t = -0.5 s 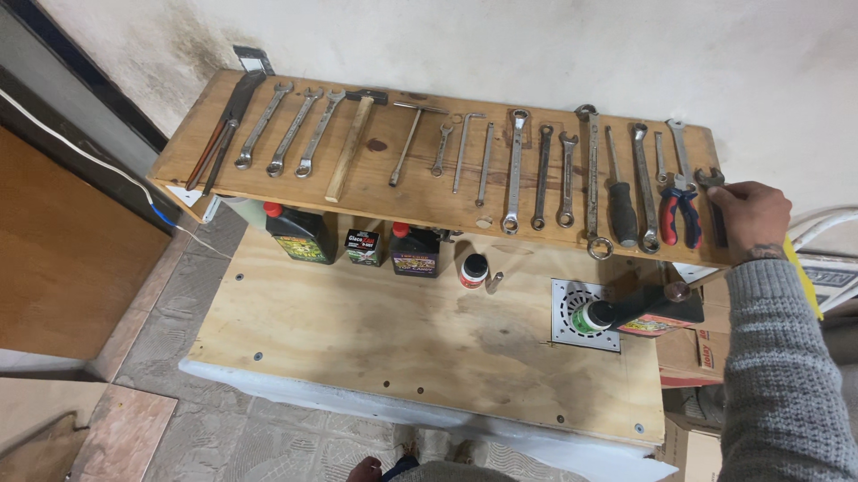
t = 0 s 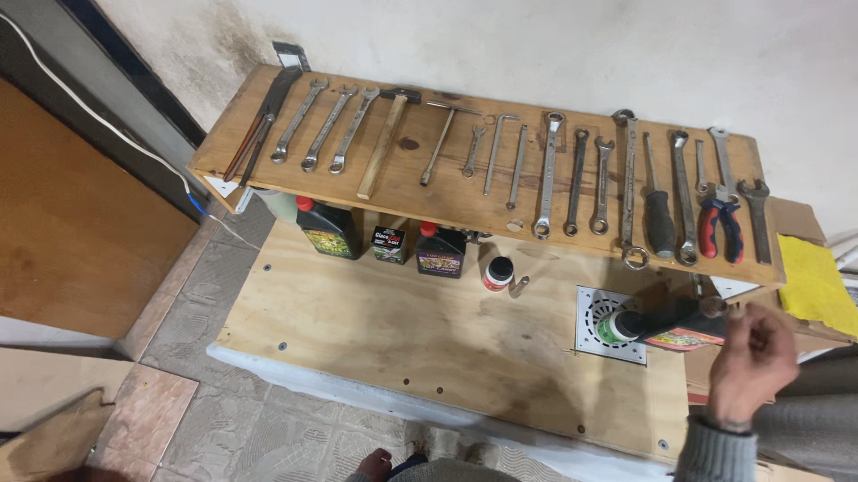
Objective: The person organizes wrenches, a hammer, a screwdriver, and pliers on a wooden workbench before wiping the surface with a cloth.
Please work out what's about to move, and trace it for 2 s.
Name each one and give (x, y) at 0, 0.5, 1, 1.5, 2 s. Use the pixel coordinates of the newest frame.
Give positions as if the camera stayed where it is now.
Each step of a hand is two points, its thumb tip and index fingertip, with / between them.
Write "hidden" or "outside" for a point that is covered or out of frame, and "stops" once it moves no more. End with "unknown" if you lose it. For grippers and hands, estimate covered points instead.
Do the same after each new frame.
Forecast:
left hand: (391, 461)/(394, 456) (376, 458)/(380, 453) (341, 467)/(345, 461) (353, 464)/(357, 460) (347, 458)/(350, 459)
right hand: (735, 304)/(732, 311) (546, 345)/(551, 337) (502, 336)/(507, 325) (477, 316)/(481, 301) (447, 290)/(467, 259)

